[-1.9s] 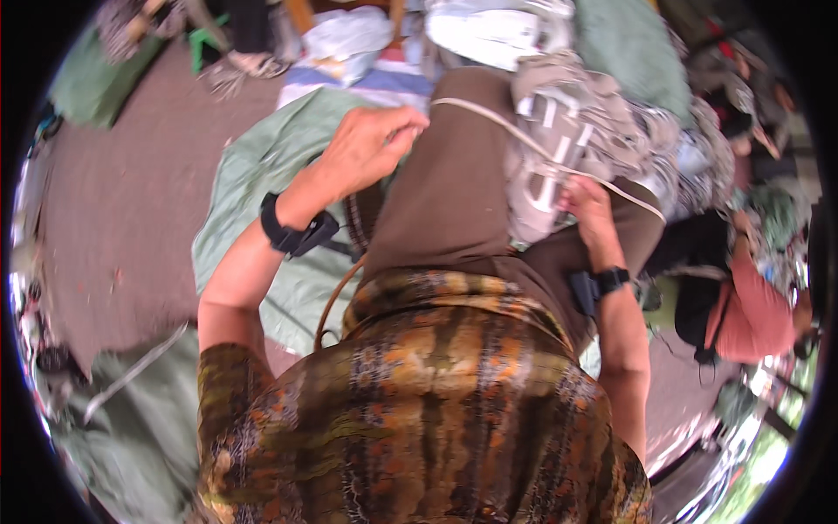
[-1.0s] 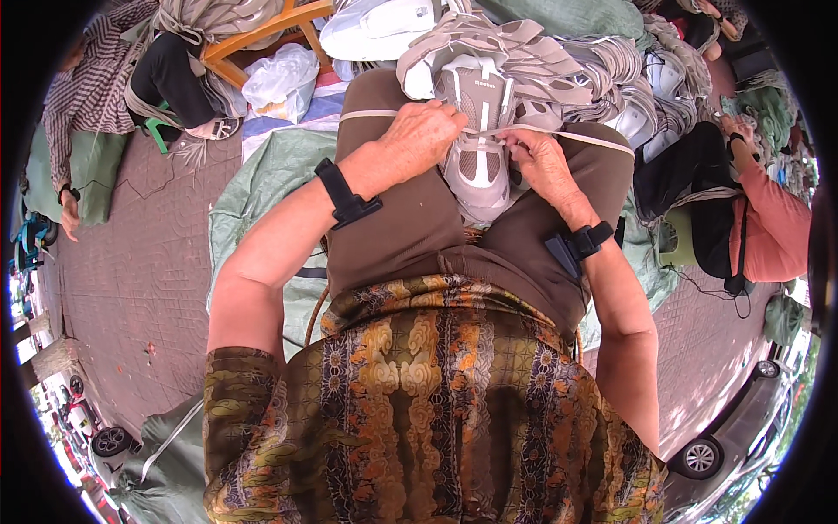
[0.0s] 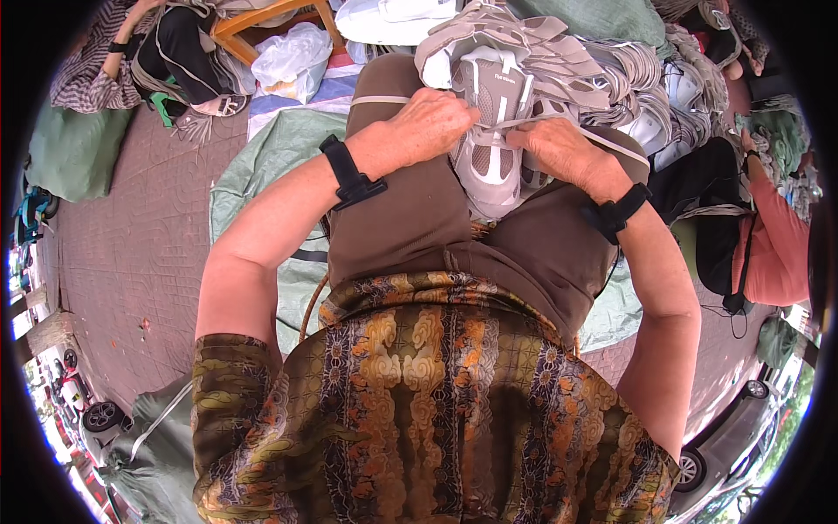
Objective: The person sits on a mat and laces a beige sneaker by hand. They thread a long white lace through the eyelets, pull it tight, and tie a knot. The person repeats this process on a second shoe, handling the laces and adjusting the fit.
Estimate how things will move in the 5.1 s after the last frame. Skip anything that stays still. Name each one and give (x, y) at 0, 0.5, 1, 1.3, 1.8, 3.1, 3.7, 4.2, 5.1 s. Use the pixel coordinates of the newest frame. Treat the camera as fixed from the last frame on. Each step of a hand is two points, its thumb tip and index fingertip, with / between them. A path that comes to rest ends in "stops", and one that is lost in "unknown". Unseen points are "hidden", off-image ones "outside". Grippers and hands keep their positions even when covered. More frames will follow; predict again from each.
left hand: (456, 124)/(461, 120) (457, 127)/(460, 123) (452, 130)/(454, 138) (452, 127)/(451, 135) (455, 124)/(451, 136) (392, 97)/(389, 99) (435, 138)/(448, 128) (457, 146)/(462, 137) (460, 195)/(482, 181)
right hand: (530, 150)/(516, 142) (522, 139)/(519, 131) (518, 139)/(523, 133) (522, 141)/(522, 130) (523, 143)/(527, 141) (563, 123)/(562, 121) (636, 127)/(635, 129) (496, 139)/(493, 133) (520, 152)/(517, 143)

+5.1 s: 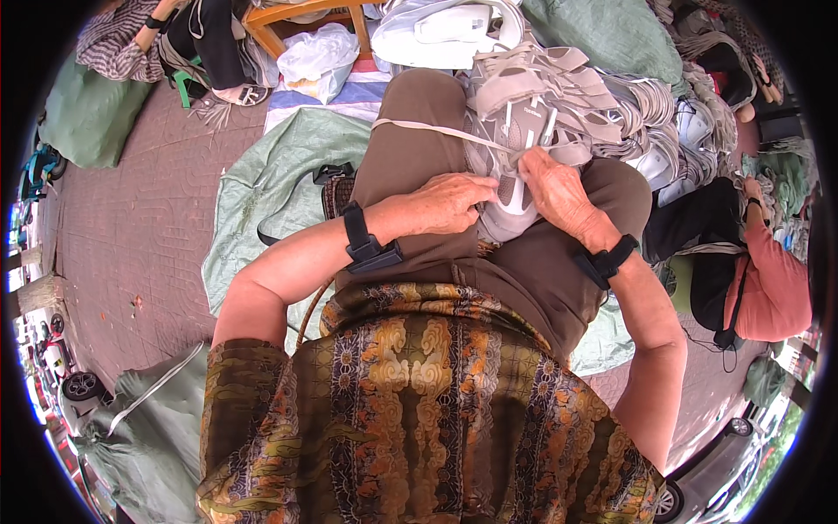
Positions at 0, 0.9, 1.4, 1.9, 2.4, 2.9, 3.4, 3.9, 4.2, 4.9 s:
beige mesh sneaker upper: (515, 160) (511, 158) (500, 157) (507, 158) (510, 159) (509, 161) (502, 142) (505, 151) stops
long flat beige shoelace: (511, 155) (515, 153) (509, 154) (515, 157) (511, 158) (509, 163) (503, 137) (510, 146) stops
left hand: (470, 213)/(492, 201) (464, 154)/(477, 145) (439, 139)/(450, 133) (399, 117)/(415, 101) (462, 161)/(485, 142) (473, 158)/(489, 139) (474, 121)/(498, 95) (479, 137)/(476, 132) stops
right hand: (531, 177)/(529, 168) (553, 165)/(549, 143) (540, 157)/(542, 146) (562, 158)/(557, 148) (541, 197)/(529, 168) (538, 183)/(530, 167) (527, 166)/(523, 151) (530, 170)/(525, 157) (524, 167)/(527, 161) (534, 182)/(537, 167)

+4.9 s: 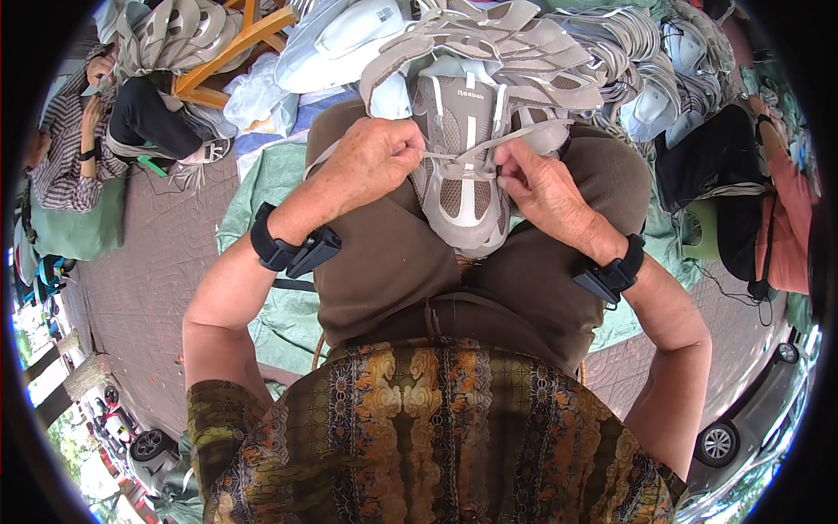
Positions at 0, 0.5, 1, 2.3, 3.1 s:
left hand: (416, 153)/(412, 154) (409, 154)/(403, 157) (392, 159)/(390, 170) (396, 150)/(398, 159) (360, 153)/(355, 148)
right hand: (508, 181)/(507, 165) (500, 182)/(507, 171) (497, 183)/(504, 171) (509, 173)/(491, 165) (490, 197)/(485, 182)

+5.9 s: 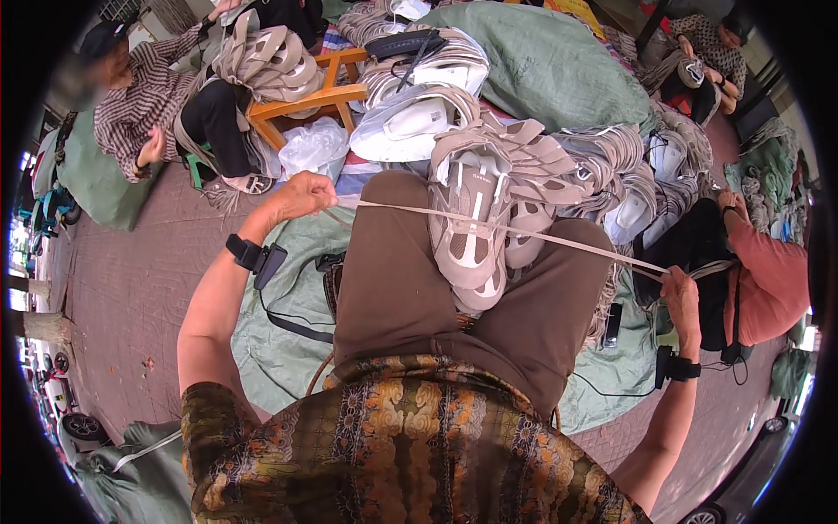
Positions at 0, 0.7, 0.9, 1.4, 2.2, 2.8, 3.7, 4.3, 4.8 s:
left hand: (336, 205)/(332, 206) (430, 221)/(432, 213) (427, 211)/(423, 218) (398, 204)/(395, 205) (342, 183)/(344, 185) (325, 185)/(338, 186) (337, 190)/(332, 182) (230, 197)/(227, 197) (174, 231)/(174, 234)
right hand: (667, 277)/(667, 283) (667, 269)/(671, 256) (542, 256)/(541, 236) (526, 260)/(529, 256) (641, 255)/(638, 259) (530, 249)/(526, 228) (567, 220)/(563, 211) (696, 320)/(696, 321) (722, 381)/(723, 375)

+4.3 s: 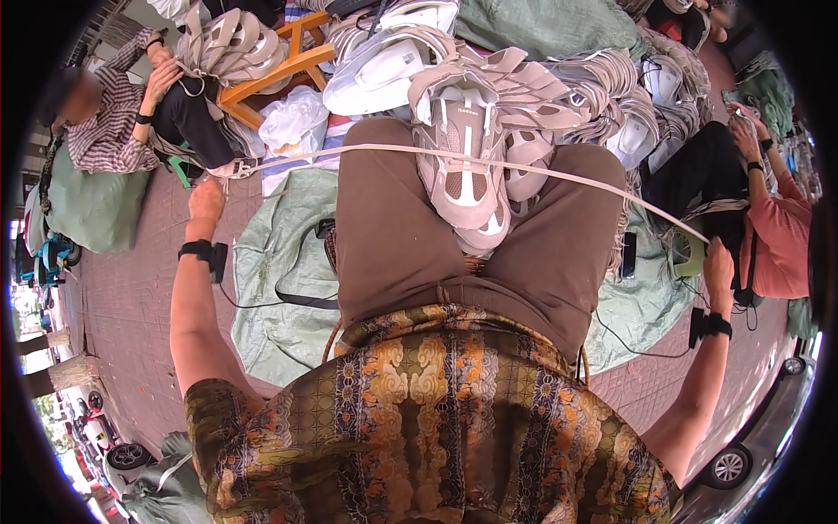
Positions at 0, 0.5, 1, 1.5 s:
left hand: (214, 186)/(212, 187) (167, 235)/(168, 238) (164, 255)/(166, 257) (176, 281)/(176, 278)
right hand: (712, 246)/(713, 248) (743, 313)/(744, 307) (706, 237)/(703, 224) (504, 150)/(504, 152)

